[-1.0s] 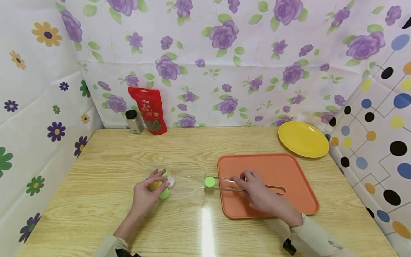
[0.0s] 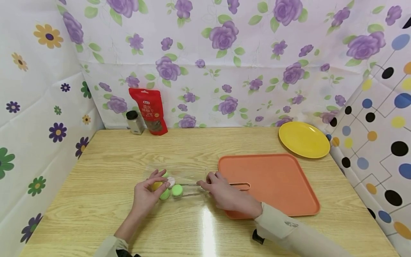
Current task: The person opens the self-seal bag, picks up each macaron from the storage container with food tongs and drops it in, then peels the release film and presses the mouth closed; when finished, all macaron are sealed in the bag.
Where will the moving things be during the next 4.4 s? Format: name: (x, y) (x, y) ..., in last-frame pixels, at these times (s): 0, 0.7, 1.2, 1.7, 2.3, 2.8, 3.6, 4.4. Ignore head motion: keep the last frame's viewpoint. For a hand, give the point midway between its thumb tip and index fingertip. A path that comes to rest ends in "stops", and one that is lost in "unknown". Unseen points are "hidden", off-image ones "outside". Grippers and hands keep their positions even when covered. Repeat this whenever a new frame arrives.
metal food tongs: (213, 188) (213, 188) (232, 188) (267, 189) (315, 197) (337, 204) stops
right hand: (203, 187) (200, 187) (220, 185) (257, 184) (299, 182) (322, 186) (297, 183) (195, 196)

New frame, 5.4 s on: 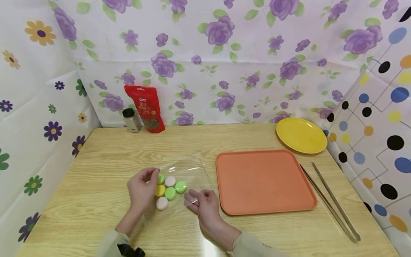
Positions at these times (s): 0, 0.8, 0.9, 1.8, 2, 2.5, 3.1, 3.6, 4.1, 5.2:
clear self-seal bag with macarons: (179, 186) (182, 182) (183, 182) (188, 169) (191, 155) (198, 167) (203, 213) (201, 213) (205, 221) (208, 227)
green macaron: (180, 187) (181, 186) (181, 187) (192, 170) (192, 165) (202, 176) (208, 232) (207, 229) (207, 236) (211, 239)
left hand: (158, 169) (187, 157) (188, 157) (167, 145) (162, 141) (162, 153) (166, 196) (171, 194) (179, 197) (188, 202)
right hand: (195, 191) (196, 189) (196, 189) (210, 164) (217, 148) (224, 149) (229, 191) (231, 181) (181, 193) (190, 193)

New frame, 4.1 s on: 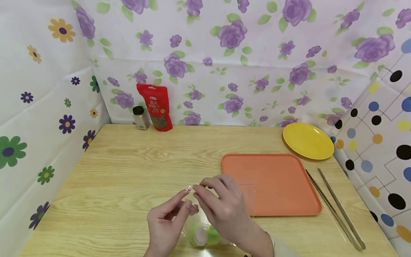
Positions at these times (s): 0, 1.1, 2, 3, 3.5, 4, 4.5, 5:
clear self-seal bag with macarons: (213, 218) (217, 224) (217, 214) stops
green macaron: (215, 233) (219, 235) (219, 226) stops
thin clear release film strip: hidden (230, 193) (258, 169) (343, 207) (341, 212) hidden hidden hidden
left hand: (188, 194) (197, 199) (187, 195) stops
right hand: (192, 189) (200, 190) (275, 143) (325, 170) (321, 178) (332, 172) (342, 160) (350, 143)

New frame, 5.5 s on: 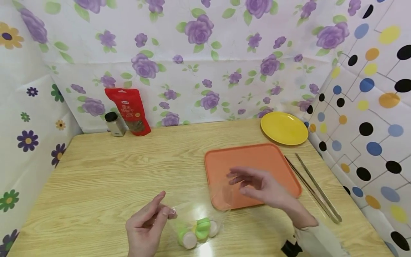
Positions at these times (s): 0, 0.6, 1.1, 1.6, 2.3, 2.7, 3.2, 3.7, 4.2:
left hand: (164, 199) (162, 194) (159, 193) (159, 193) (158, 196) (157, 199) (157, 200) (158, 201) (163, 200)
right hand: (233, 177) (223, 184) (222, 183) (220, 179) (223, 184) (227, 188) (227, 189) (226, 191) (227, 187)

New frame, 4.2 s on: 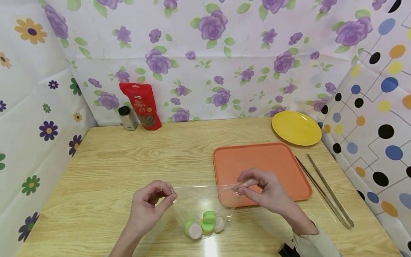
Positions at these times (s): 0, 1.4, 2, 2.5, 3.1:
green macaron: (209, 216) (210, 218) (212, 218) (217, 215) (220, 219)
left hand: (172, 194) (176, 198) (174, 198) (192, 202) (177, 202)
right hand: (236, 185) (232, 194) (236, 193) (220, 201) (229, 196)

